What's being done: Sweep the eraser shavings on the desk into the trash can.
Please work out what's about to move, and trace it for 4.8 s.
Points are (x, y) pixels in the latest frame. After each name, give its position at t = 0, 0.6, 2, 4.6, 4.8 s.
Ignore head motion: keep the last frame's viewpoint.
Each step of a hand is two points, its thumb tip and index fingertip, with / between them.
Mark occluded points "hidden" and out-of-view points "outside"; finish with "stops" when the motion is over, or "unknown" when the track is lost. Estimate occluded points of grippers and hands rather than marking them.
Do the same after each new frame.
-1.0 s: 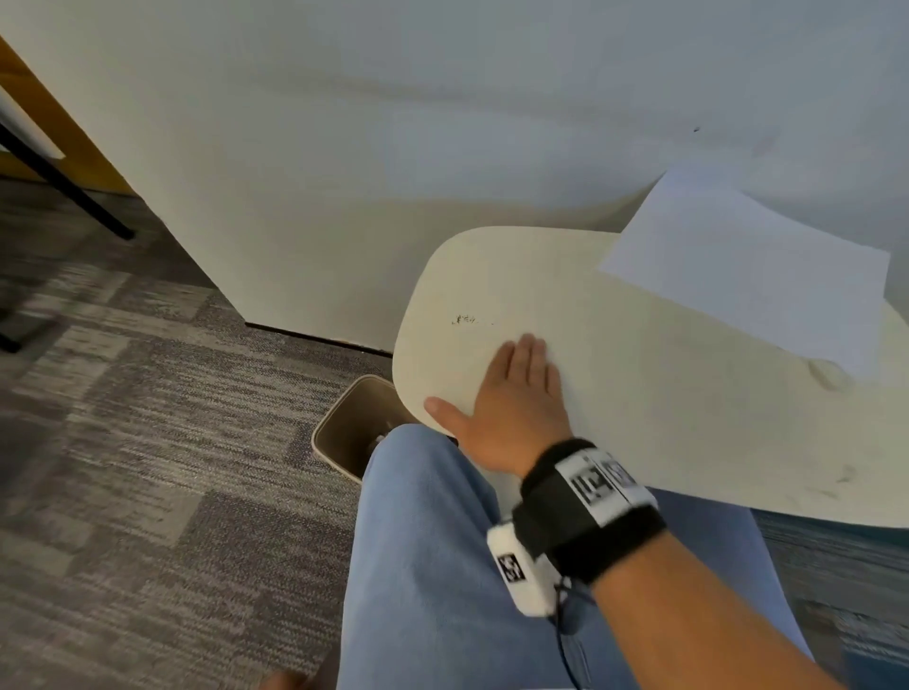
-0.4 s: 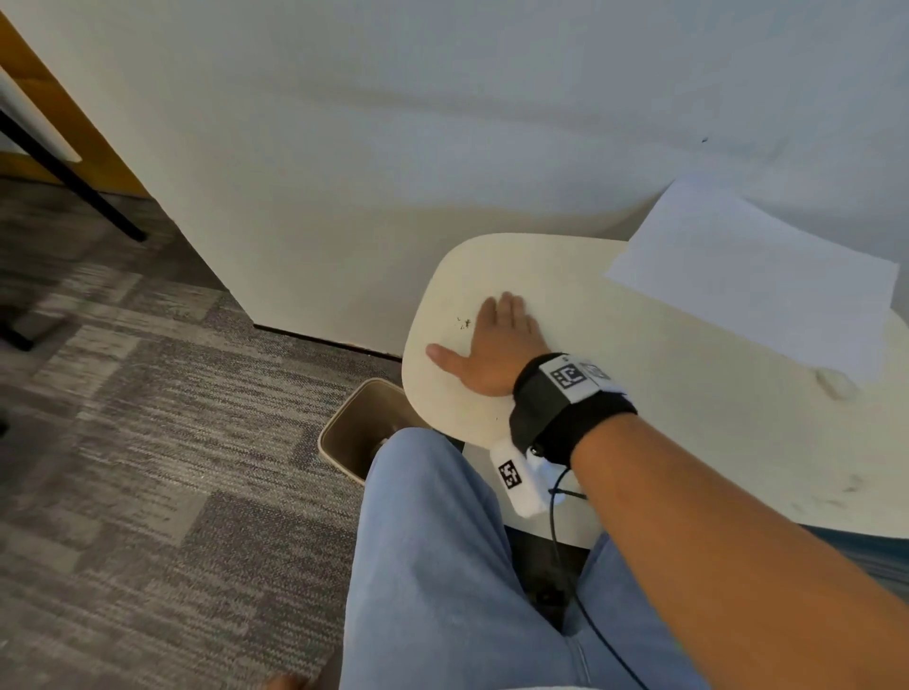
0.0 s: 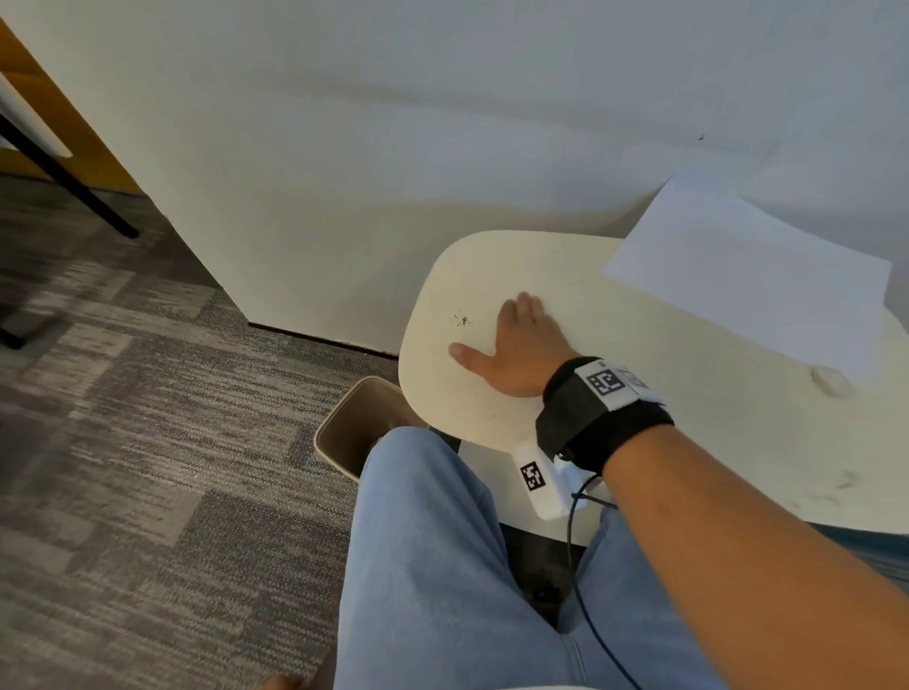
beige plastic trash can: (364, 427) (364, 427) (364, 427) hidden (370, 372)

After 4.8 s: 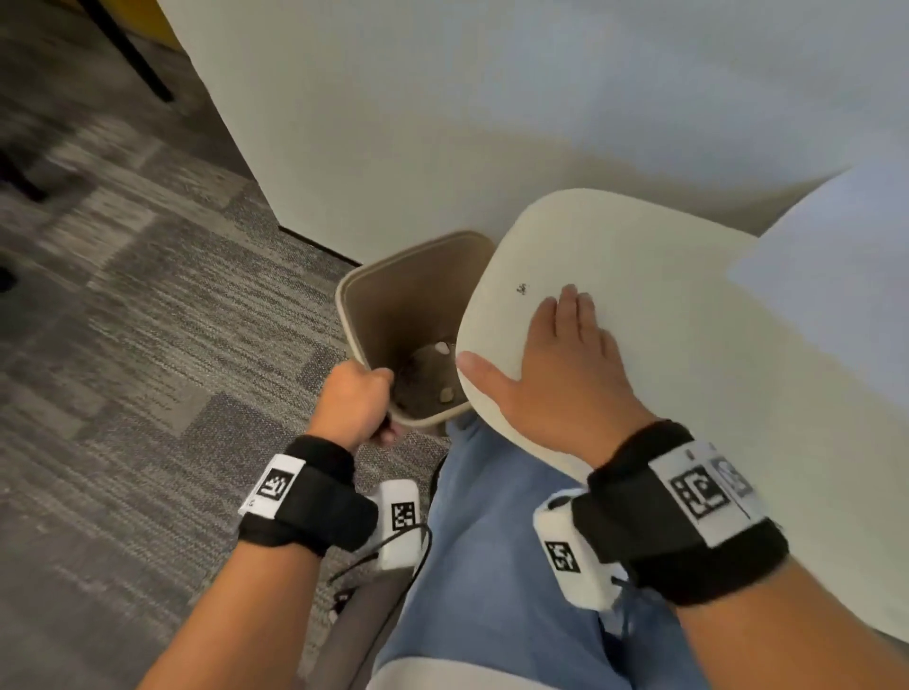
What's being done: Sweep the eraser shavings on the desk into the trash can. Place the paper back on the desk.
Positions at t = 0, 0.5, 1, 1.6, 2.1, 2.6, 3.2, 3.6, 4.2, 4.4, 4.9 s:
beige plastic trash can: (418, 330) (417, 323) (418, 332) (421, 347) (416, 338) (406, 346) (396, 355) (390, 359) (390, 359) (390, 359) hidden
white sheet of paper: (841, 277) (841, 277) (841, 277) (841, 277) (841, 277) (841, 277) (841, 277) (841, 277) (841, 277) (841, 277) (905, 298)
left hand: (383, 381)/(393, 405) (390, 380)/(399, 405) (393, 379)/(402, 406) (398, 389)/(409, 416) (398, 391)/(410, 415) unknown
right hand: (463, 353)/(552, 297) (396, 312)/(474, 260) (459, 387)/(566, 340) (379, 320)/(453, 280) (407, 332)/(453, 285) unknown

